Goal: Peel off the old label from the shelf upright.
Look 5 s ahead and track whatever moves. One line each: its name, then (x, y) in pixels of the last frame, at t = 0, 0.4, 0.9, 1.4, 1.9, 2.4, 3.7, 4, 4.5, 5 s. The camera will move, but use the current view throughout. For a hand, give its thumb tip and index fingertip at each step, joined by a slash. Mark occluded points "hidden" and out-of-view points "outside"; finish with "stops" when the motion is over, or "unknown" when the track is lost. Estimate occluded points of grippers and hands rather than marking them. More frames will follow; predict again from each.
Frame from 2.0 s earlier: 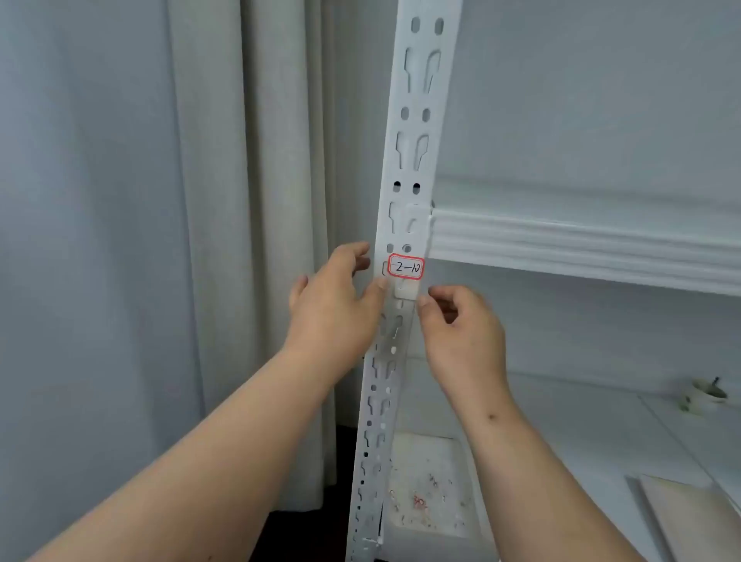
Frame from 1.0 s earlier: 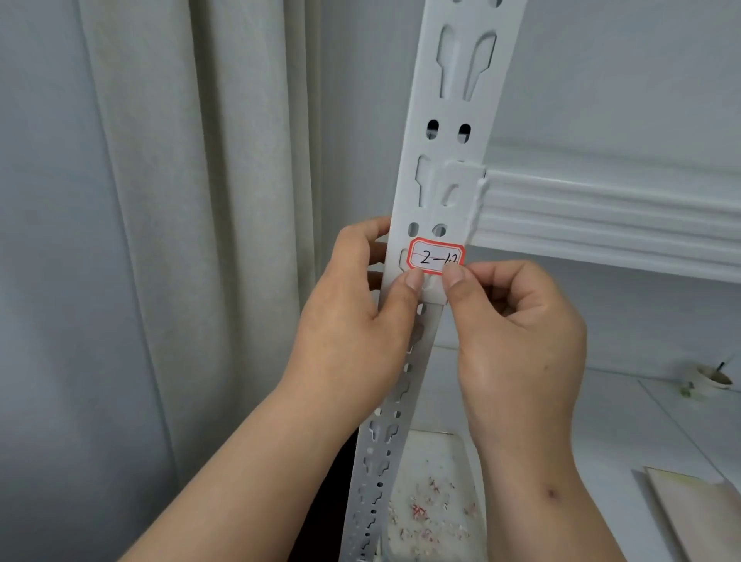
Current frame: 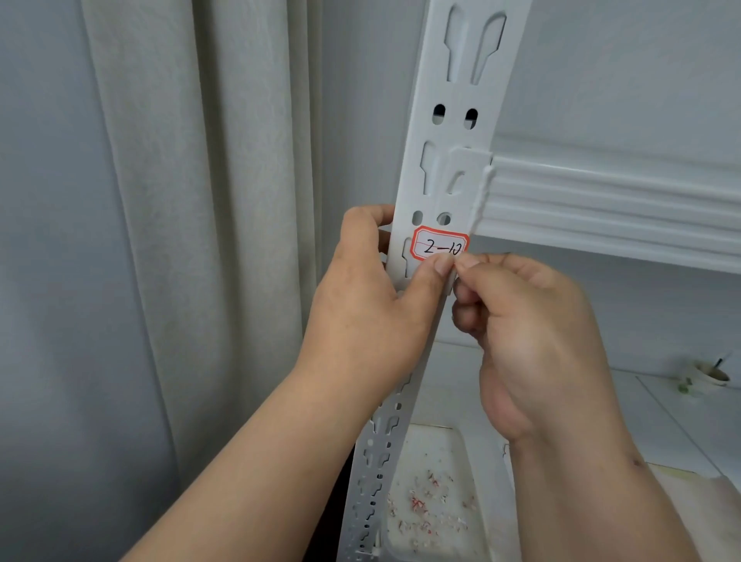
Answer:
red and white paper label scrap: (446, 240) (446, 240) (452, 238) (448, 238) (449, 239) (454, 249) (452, 256) (452, 255) (452, 241) (450, 244)
left hand: (450, 255)/(414, 218) (453, 256)/(415, 218) (455, 243)/(421, 236) (458, 243)/(419, 237) (447, 243)/(421, 240) (445, 241)/(417, 233) (420, 230)/(424, 234) (420, 232)/(423, 237) (415, 228)/(409, 233) (431, 237)/(422, 232)
right hand: (457, 261)/(461, 287) (467, 245)/(466, 274) (465, 238)/(461, 257) (461, 246)/(461, 270) (469, 221)/(471, 250) (465, 244)/(463, 274) (462, 260)/(457, 279) (460, 262)/(456, 278) (448, 239)/(454, 254) (453, 251)/(452, 260)

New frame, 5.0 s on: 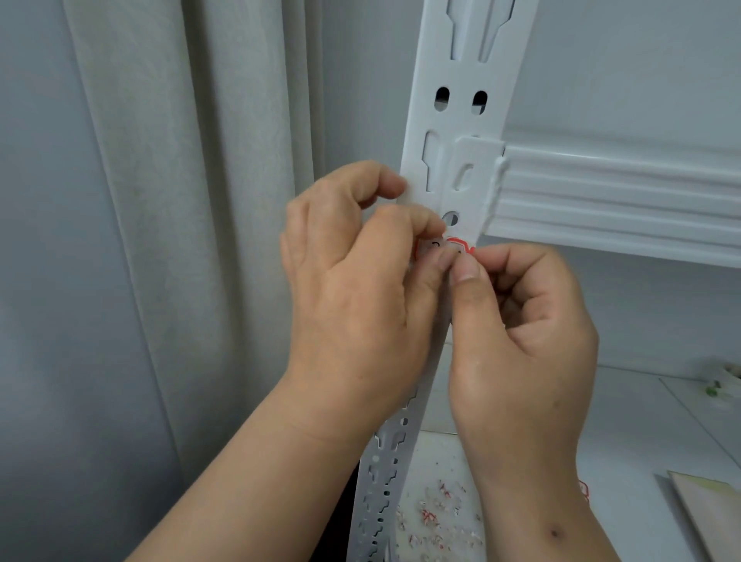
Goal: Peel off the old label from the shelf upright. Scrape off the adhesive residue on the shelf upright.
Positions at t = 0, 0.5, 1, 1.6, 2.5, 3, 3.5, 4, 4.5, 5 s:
red and white paper label scrap: (457, 246) (457, 251) (456, 247) (457, 251) (454, 251) (454, 250) (453, 254) (428, 292) (428, 316) (438, 343)
left hand: (436, 239)/(426, 233) (421, 227)/(422, 239) (435, 236)/(419, 238) (395, 243)/(395, 250) (407, 236)/(410, 238) (406, 234)/(410, 243) (408, 238)/(401, 239) (410, 267)/(428, 295) (420, 320)/(441, 330) (436, 339)/(460, 359)
right hand: (460, 254)/(460, 265) (463, 262)/(457, 264) (462, 260)/(456, 269) (465, 263)/(461, 267) (455, 268)/(452, 271) (457, 268)/(453, 271) (452, 268)/(453, 275) (429, 306)/(422, 322) (434, 324)/(429, 314) (442, 350)/(430, 338)

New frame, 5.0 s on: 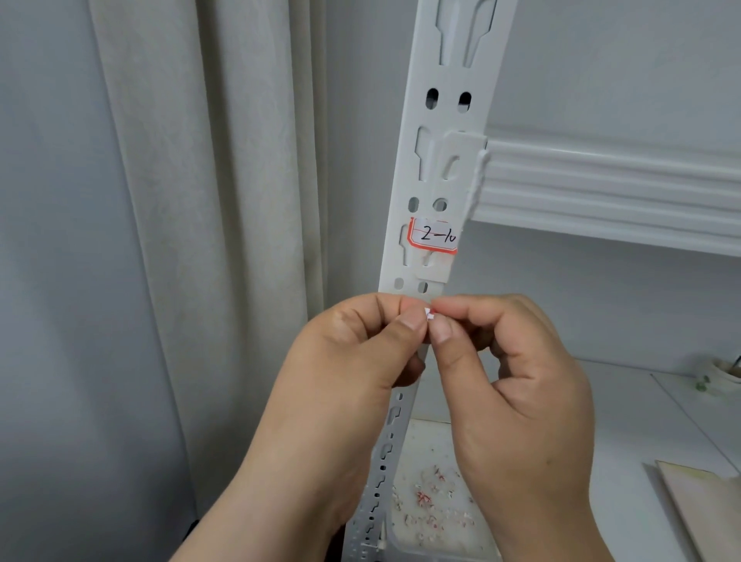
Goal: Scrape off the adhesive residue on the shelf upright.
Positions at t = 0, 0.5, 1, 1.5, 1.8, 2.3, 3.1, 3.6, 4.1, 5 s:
red and white paper label scrap: (428, 314) (439, 321) (441, 346) (440, 342) (453, 338) (445, 267) hidden hidden hidden hidden
left hand: (427, 311)/(447, 329) (439, 326)/(458, 332) (438, 351)/(451, 353) (446, 350)/(452, 357) (409, 328)/(431, 336) (418, 231)/(415, 216) (408, 237)/(411, 228) (405, 253)/(403, 237) (400, 229)/(408, 228) (400, 227)/(400, 227)
right hand: (432, 320)/(420, 308) (449, 326)/(439, 323) (442, 351)/(424, 332) (446, 342)/(438, 343) (458, 339)/(450, 343) (437, 270)/(433, 265) (444, 249)/(447, 243) (444, 251)/(442, 251) (439, 257)/(438, 256) (439, 265)/(435, 261)

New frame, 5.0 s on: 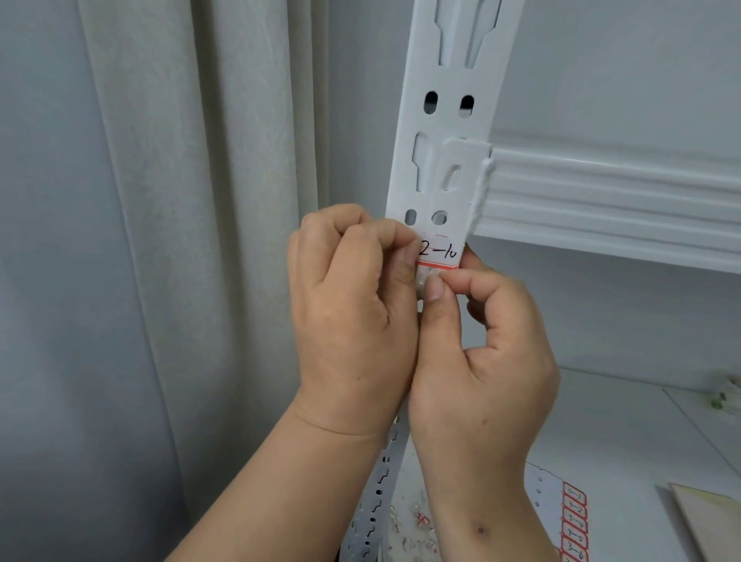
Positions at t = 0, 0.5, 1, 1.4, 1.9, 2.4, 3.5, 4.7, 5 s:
red and white paper label scrap: hidden hidden hidden hidden (409, 316) (410, 323) (456, 334) (469, 271) (471, 272)
left hand: (396, 241)/(396, 241) (391, 259)/(393, 261) (403, 261)/(405, 245) (407, 297)/(422, 314) (396, 300)/(418, 317) (402, 327)/(416, 335) (424, 313)/(440, 296) (445, 271)/(403, 254) (444, 271)/(402, 259)
right hand: (438, 282)/(434, 278) (443, 283)/(440, 279) (441, 281)/(437, 281) (444, 294)/(440, 291) (420, 327)/(408, 319) (413, 344)/(406, 307) (446, 333)/(450, 346) (450, 265)/(469, 287) (445, 267)/(462, 278)

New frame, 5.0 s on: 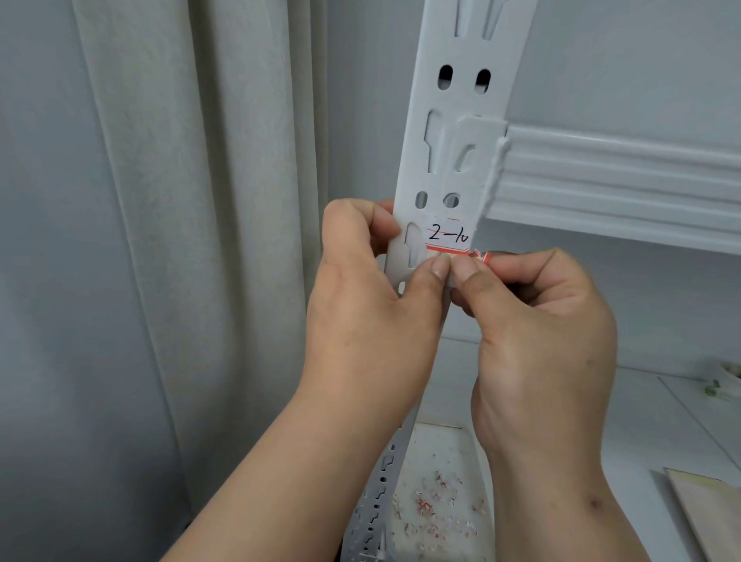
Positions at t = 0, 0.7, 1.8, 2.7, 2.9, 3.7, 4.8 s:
left hand: (453, 256)/(412, 243) (452, 257)/(409, 242) (452, 253)/(408, 246) (431, 251)/(402, 250) (426, 251)/(403, 252) (428, 247)/(399, 250) (433, 241)/(394, 257)
right hand: (454, 252)/(472, 263) (460, 248)/(477, 272) (464, 237)/(476, 256) (455, 265)/(466, 300) (441, 251)/(468, 280) (453, 239)/(456, 262) (438, 242)/(448, 261)

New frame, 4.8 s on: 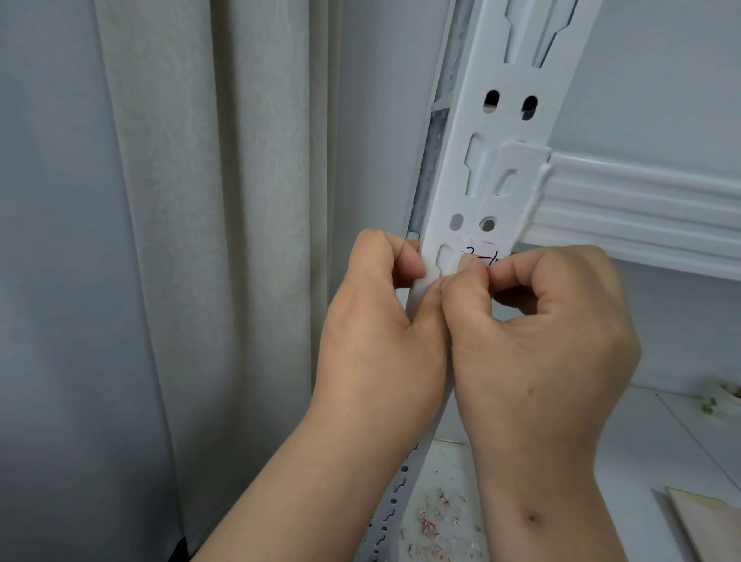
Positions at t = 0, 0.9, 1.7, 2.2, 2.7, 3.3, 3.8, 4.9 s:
red and white paper label scrap: hidden hidden hidden (541, 325) (505, 277) (515, 272) (513, 281) (466, 438)
left hand: (465, 262)/(428, 278) (463, 279)/(483, 227) (476, 252)/(482, 253) (447, 250)/(449, 252) (451, 257)/(457, 244) (441, 258)/(441, 262) (450, 295)/(460, 304) (481, 462)/(476, 468)
right hand: (471, 263)/(480, 282) (490, 250)/(488, 279) (490, 257)/(489, 291) (509, 275)/(500, 296) (494, 278)/(492, 290) (503, 278)/(502, 287) (507, 288)/(499, 286) (472, 455)/(459, 443)

